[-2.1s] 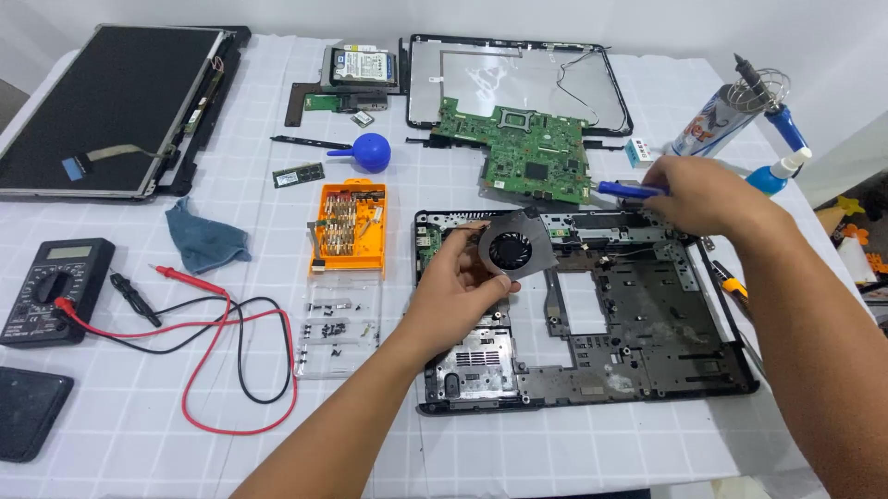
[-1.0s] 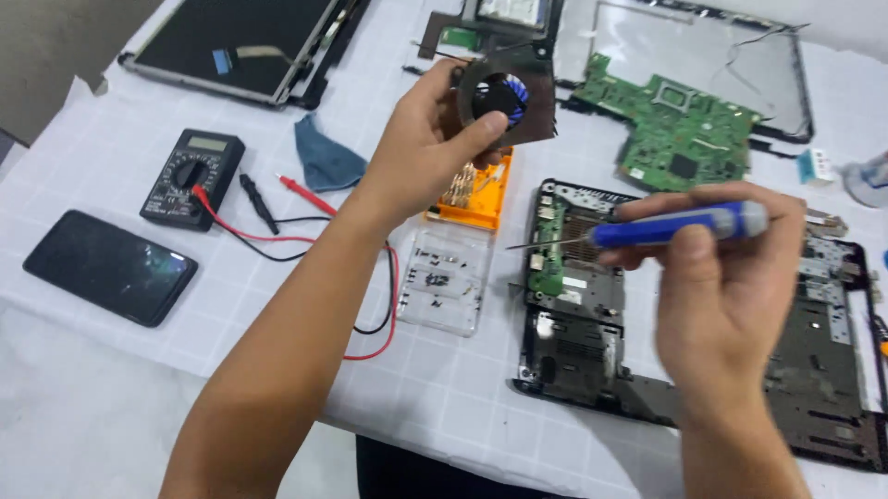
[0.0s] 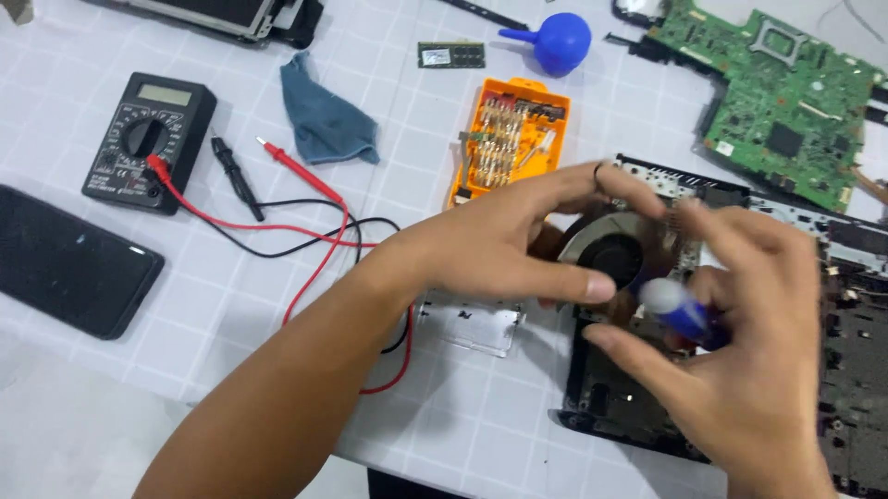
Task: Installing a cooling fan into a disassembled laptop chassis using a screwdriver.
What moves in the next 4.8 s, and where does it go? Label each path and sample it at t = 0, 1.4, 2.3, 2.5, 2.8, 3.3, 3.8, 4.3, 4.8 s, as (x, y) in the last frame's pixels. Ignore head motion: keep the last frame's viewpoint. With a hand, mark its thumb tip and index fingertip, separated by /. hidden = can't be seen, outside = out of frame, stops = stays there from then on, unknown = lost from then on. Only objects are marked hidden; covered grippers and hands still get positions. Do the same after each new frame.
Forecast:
silver and black laptop cooling fan: (616, 256) (614, 263) (605, 187) (601, 168) (598, 160) (596, 163) (598, 167) (627, 224) (625, 235)
blue and grey screwdriver: (683, 313) (681, 330) (789, 352) (812, 416) (599, 421) (569, 407) (685, 385) (829, 284) (829, 273)
tiny black screw: hidden hidden hidden hidden hidden (452, 322) (502, 296) (606, 239) (609, 232)
left hand: (615, 290)/(658, 217) (584, 232)/(632, 212) (563, 173)/(590, 81) (562, 163)/(574, 67) (562, 159)/(573, 70) (563, 163)/(571, 72) (567, 159)/(541, 20) (600, 208)/(607, 239) (599, 229)/(602, 241)
right hand: (596, 330)/(689, 204) (609, 305)/(646, 240) (796, 357)/(764, 283) (814, 384)/(815, 394) (621, 481)/(624, 419) (543, 457)/(562, 399) (678, 403)/(719, 372) outside outside

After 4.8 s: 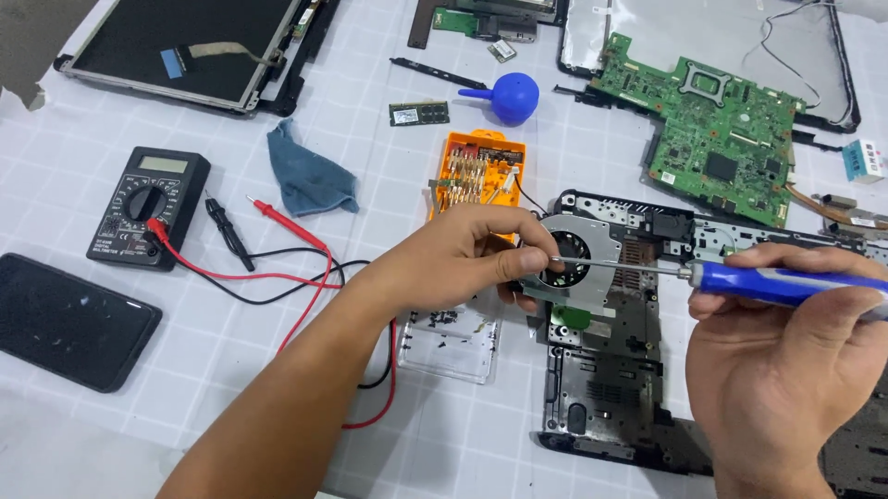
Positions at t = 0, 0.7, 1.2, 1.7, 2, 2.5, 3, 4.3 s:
silver and black laptop cooling fan: (570, 261) (531, 313) (529, 324) (539, 163) (535, 151) (531, 150) (531, 151) (507, 126)
blue and grey screwdriver: (742, 281) (766, 273) (768, 265) (768, 314) (691, 338) (657, 317) (649, 312) (543, 291)
left hand: (546, 257)/(553, 267) (505, 340)/(501, 340) (500, 348)/(502, 352) (509, 204)/(526, 200) (499, 188)/(521, 186) (491, 189)/(517, 187) (492, 188)/(514, 187) (468, 165)/(491, 160)
right hand: (855, 295)/(807, 262) (831, 281)/(822, 257) (832, 287)/(828, 254) (844, 359)/(852, 314) (709, 371)/(734, 349) (673, 354)/(692, 336) (671, 348)/(690, 334) (558, 345)/(531, 306)

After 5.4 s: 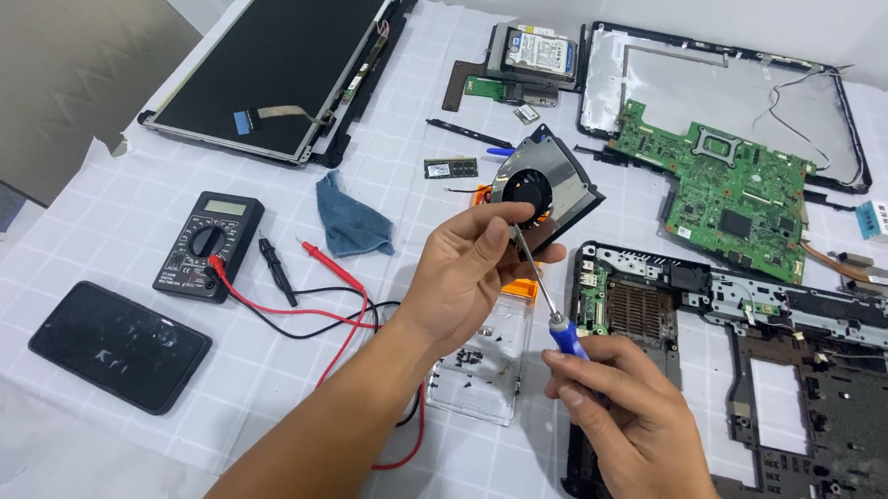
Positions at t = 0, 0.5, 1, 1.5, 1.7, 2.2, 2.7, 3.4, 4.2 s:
silver and black laptop cooling fan: (541, 190) (544, 193) (550, 195) (537, 192) (535, 194) (532, 208) (508, 205) (518, 212) (519, 212)
blue and grey screwdriver: (566, 337) (566, 337) (570, 336) (659, 321) (679, 316) (691, 312) (659, 316) (646, 313) (647, 312)
left hand: (502, 226)/(528, 212) (507, 227)/(526, 226) (499, 223)/(536, 215) (516, 225)/(527, 181) (523, 230)/(499, 155) (533, 239)/(516, 168) (521, 235)/(504, 166) (516, 242)/(526, 180) (517, 242)/(525, 177)
right hand: (567, 387)/(547, 357) (567, 386)/(546, 357) (571, 387)/(553, 357) (656, 361)/(687, 327) (679, 353)/(710, 324) (698, 347)/(725, 320) (666, 342)/(687, 319) (655, 340)/(667, 317) (655, 340)/(667, 316)

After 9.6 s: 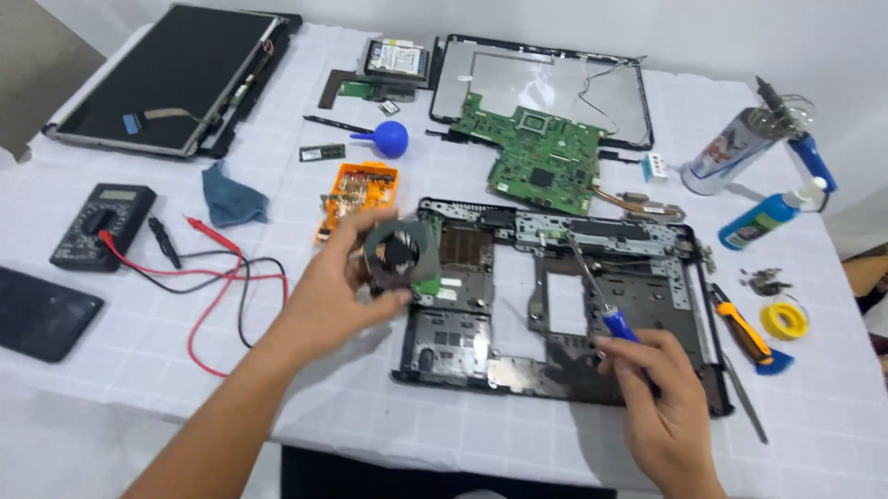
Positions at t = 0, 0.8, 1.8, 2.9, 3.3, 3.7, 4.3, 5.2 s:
silver and black laptop cooling fan: (401, 254) (514, 403) (532, 386) (527, 420) (520, 412) (522, 411) (521, 410) (526, 394)
blue and grey screwdriver: (612, 317) (649, 315) (652, 355) (669, 406) (652, 401) (654, 404) (655, 408) (699, 419)
left hand: (406, 298)/(396, 215) (511, 445)/(518, 360) (521, 379)/(507, 336) (551, 396)/(555, 393) (547, 396)/(542, 389) (539, 394)/(540, 392) (543, 394)/(540, 396) (565, 413)/(555, 413)
right hand: (622, 359)/(596, 341) (612, 379)/(634, 334) (660, 371)/(644, 344) (697, 435)/(690, 402) (680, 433)/(674, 399) (684, 434)/(672, 398) (683, 438)/(669, 404) (724, 434)/(752, 391)

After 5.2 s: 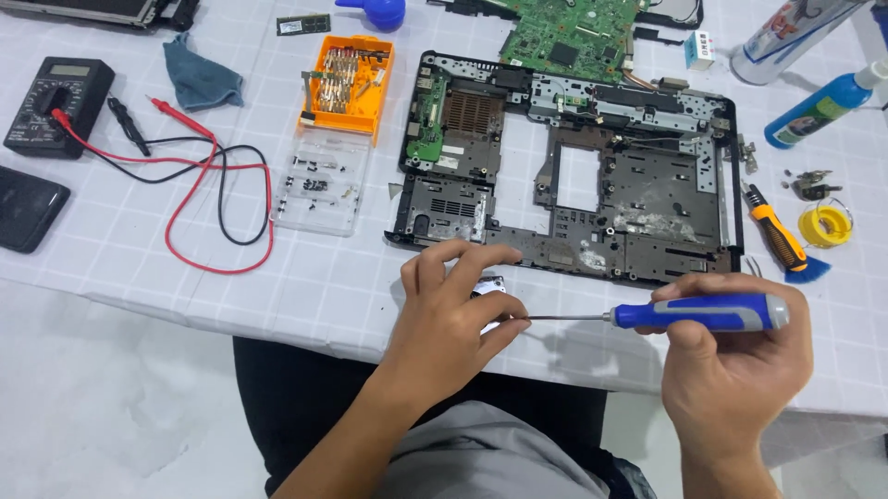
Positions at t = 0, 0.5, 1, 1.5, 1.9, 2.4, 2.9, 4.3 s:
blue and grey screwdriver: (659, 315) (653, 314) (644, 316) (640, 318) (625, 317) (594, 309) stops
left hand: (527, 321)/(516, 320) (528, 323)/(513, 320) (530, 328)/(517, 323) (533, 336)/(521, 317) (504, 354)/(492, 346) (487, 338)/(500, 336) stops
right hand: (681, 323)/(718, 287) (666, 324)/(744, 254) (670, 333)/(737, 291) (661, 336)/(740, 290) (646, 333)/(720, 275) (607, 327)/(668, 263) (606, 326)/(660, 265) (602, 330)/(655, 269)

